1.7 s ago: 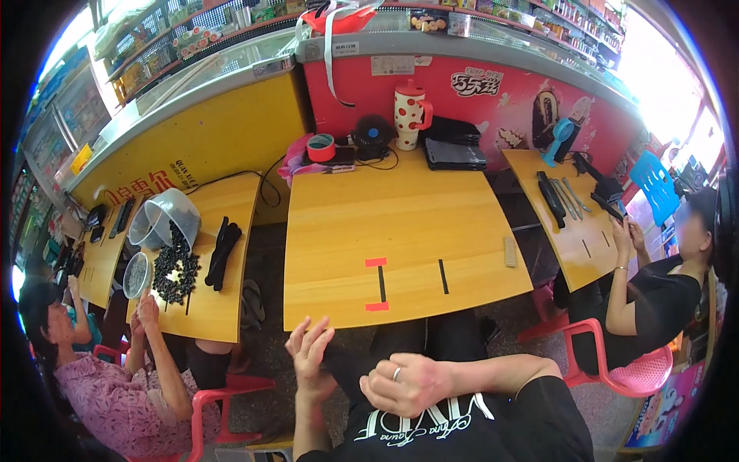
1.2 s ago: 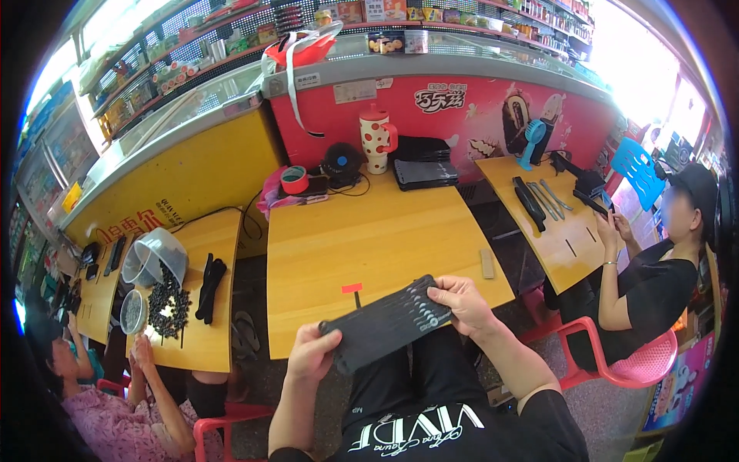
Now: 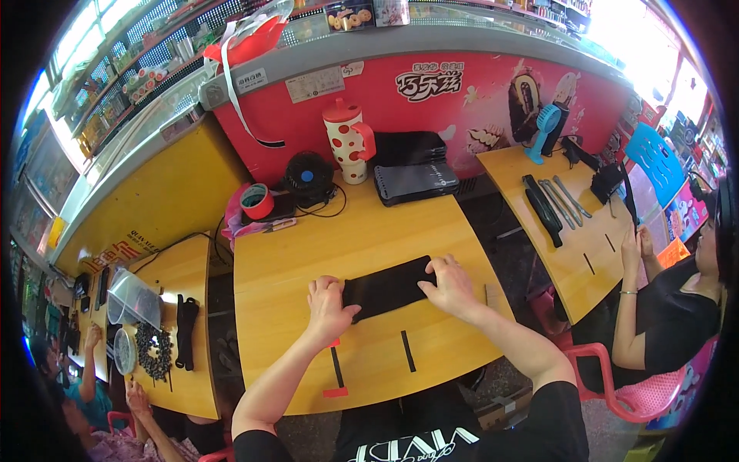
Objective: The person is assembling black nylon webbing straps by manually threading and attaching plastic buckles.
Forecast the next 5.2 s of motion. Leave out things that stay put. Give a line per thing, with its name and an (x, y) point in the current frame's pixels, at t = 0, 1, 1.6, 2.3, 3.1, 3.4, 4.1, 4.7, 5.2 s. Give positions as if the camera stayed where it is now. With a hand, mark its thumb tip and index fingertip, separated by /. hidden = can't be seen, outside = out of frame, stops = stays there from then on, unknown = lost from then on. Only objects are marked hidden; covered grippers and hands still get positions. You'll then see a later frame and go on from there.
flat black fabric panel: (388, 289) (420, 176) (414, 186) (416, 183) (415, 184) (417, 187) (413, 189) (417, 195) (419, 203)
stack of black fabric panels: (416, 182) (416, 182) (416, 182) (416, 182) (416, 182) (416, 182) (414, 192) (418, 198) (420, 208)
left hand: (357, 309)/(341, 288) (383, 173)/(379, 172) (380, 179)/(373, 178) (408, 198)/(393, 174) (401, 192)/(392, 181) (405, 195)/(393, 185) (402, 201)/(392, 183) (399, 207)/(392, 182) (399, 211)/(396, 183)
right hand: (425, 285)/(432, 270) (457, 167)/(458, 168) (449, 173)/(454, 172) (434, 187)/(441, 168) (436, 190)/(439, 170) (438, 190)/(441, 170) (398, 181)/(403, 181) (400, 186)/(407, 185) (403, 190)/(409, 190)

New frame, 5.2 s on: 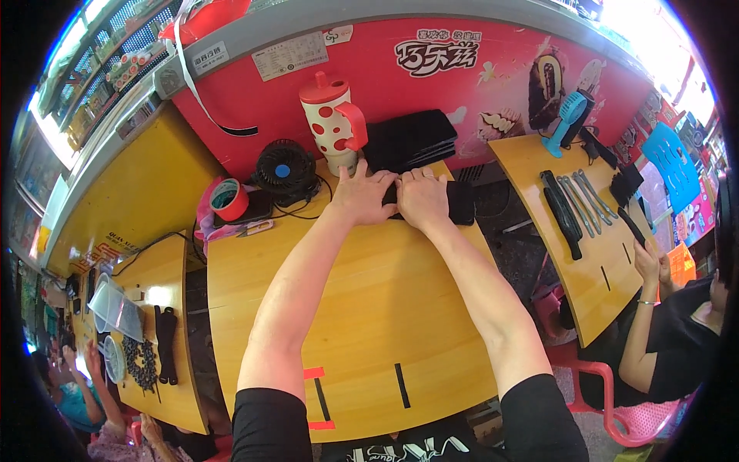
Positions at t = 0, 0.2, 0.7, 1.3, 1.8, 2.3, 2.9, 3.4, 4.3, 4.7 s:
bundle of black straps: (166, 344) (166, 344) (166, 344) (166, 344) (166, 344) (171, 335) (215, 422) (248, 447) outside outside
left hand: (395, 209)/(392, 174) (397, 213)/(391, 173) (395, 224)/(385, 179) (405, 207)/(386, 172) (268, 304)/(260, 296) (176, 355)/(170, 351) (235, 435)/(235, 423) outside/(276, 435) outside outside
right hand: (401, 184)/(408, 182) (401, 187)/(409, 186) (401, 191)/(408, 193) (431, 189)/(437, 170) (460, 175)/(464, 157) (460, 193)/(461, 174) (235, 434)/(234, 406) (274, 456)/(275, 434) outside outside/(309, 451)

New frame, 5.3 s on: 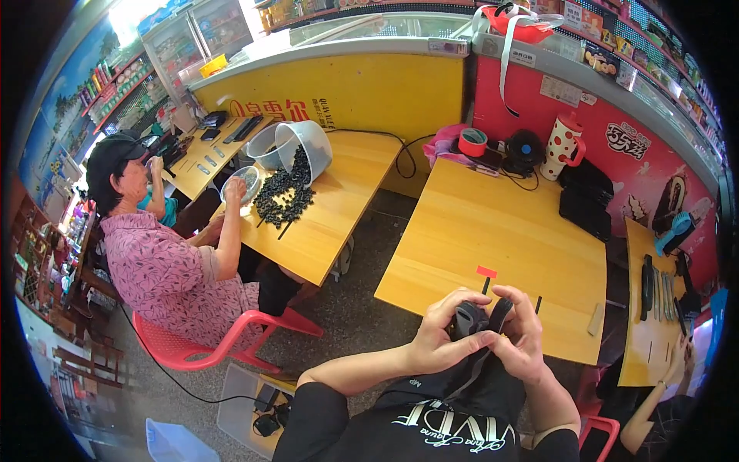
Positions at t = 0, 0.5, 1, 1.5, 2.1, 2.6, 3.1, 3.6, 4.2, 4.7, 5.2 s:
bundle of black straps: (466, 323) (379, 268) (337, 205) (346, 199) stops
single black webbing strap: (490, 335) (515, 378) (512, 346) (488, 356) (503, 387) (490, 446) (517, 358) (492, 375) (510, 366) (510, 369) (500, 387)
left hand: (490, 337)/(488, 299) (355, 210)/(360, 224) (308, 199)/(307, 214) (323, 198)/(311, 213) (444, 401)/(488, 375) outside (507, 333)/(517, 325) (491, 352)/(501, 345) (490, 368)/(499, 361) (496, 365)/(501, 358) (482, 416)/(482, 415)
right hand: (486, 334)/(498, 290) (517, 382)/(544, 366) (556, 332)/(559, 330) (532, 340)/(536, 339) (533, 378)/(549, 369) (522, 429)/(513, 438) (506, 369)/(522, 372) (498, 382)/(497, 395) (536, 362)/(541, 365) (524, 352)/(534, 364) (520, 355)/(530, 368)

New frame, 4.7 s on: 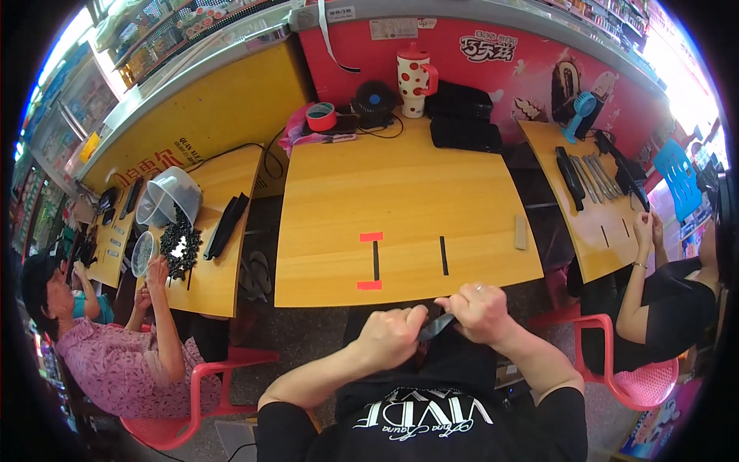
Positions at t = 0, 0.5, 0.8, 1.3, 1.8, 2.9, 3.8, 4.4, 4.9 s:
single black webbing strap: (436, 326) (437, 347) (438, 342) (431, 333) (420, 334) (444, 356) (424, 335) (426, 338) (422, 328)
left hand: (419, 327)/(421, 318) (434, 381)/(435, 379) (439, 364)/(431, 357) (413, 347)/(409, 336) (398, 350)/(394, 341) (424, 375)/(436, 377) (428, 347)/(432, 332) (428, 349)/(434, 340) (428, 334)/(430, 325)
right hand: (442, 303)/(460, 311) (440, 308)/(458, 316) (439, 304)/(461, 313) (442, 341)/(450, 329) (442, 332)/(445, 320) (453, 335)/(442, 339) (442, 337)/(441, 317) (438, 333)/(434, 320) (438, 322)/(441, 311)

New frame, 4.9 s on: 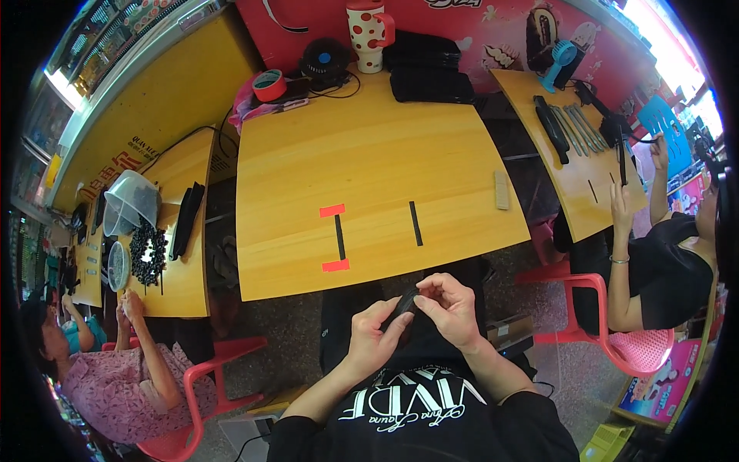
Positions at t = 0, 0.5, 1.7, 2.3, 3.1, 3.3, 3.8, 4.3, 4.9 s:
single black webbing strap: (401, 307) (402, 313) (301, 273) (306, 270) (375, 290) (378, 293) (377, 285) (378, 280) (380, 296)
small thread snips: (292, 105) (292, 105) (292, 105) (296, 120) (399, 267) (405, 270) (401, 270) (402, 269) (408, 282)
left hand: (407, 314)/(409, 302) (394, 307)/(410, 312) (275, 239)/(302, 225) (289, 241)/(312, 228) (379, 280)/(396, 269) (385, 284)/(396, 273) (386, 281)/(393, 268) (388, 282)/(382, 269) (386, 310)/(381, 295)
right hand: (417, 299)/(419, 287) (417, 298)/(418, 290) (355, 179)/(347, 172) (302, 122)/(303, 119) (403, 277)/(403, 254) (406, 281)/(408, 256) (404, 283)/(404, 257) (404, 282)/(407, 257) (412, 283)/(415, 265)

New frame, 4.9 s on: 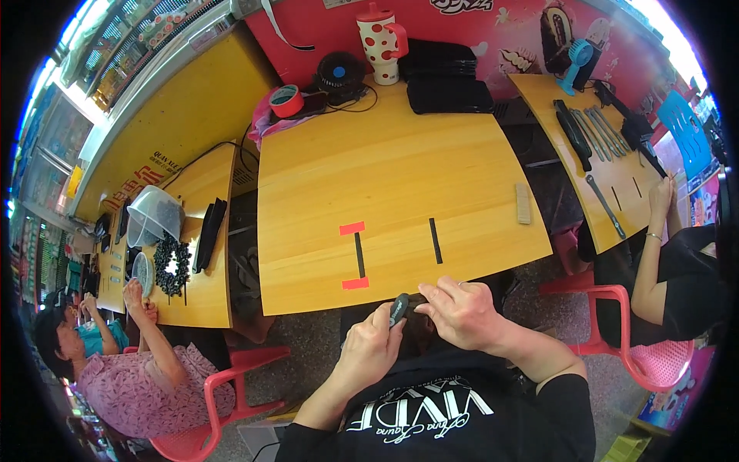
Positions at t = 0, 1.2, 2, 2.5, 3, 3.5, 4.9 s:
single black webbing strap: (396, 314) (398, 323) (396, 324) (397, 320) (397, 319) (399, 320) (411, 349)
small thread snips: (421, 303) (422, 307) (415, 310) (414, 307) (414, 308) (415, 312) (427, 317)
left hand: (402, 328)/(397, 313) (407, 326)/(414, 314) (408, 327)/(406, 308) (410, 322)/(407, 307) (407, 320)/(402, 301) (409, 325)/(403, 305) (405, 322)/(419, 325)
right hand: (427, 302)/(430, 285) (429, 318)/(432, 301) (426, 322)/(428, 303) (422, 321)/(427, 301) (427, 321)/(429, 306) (424, 318)/(425, 310) (418, 324)/(446, 322)

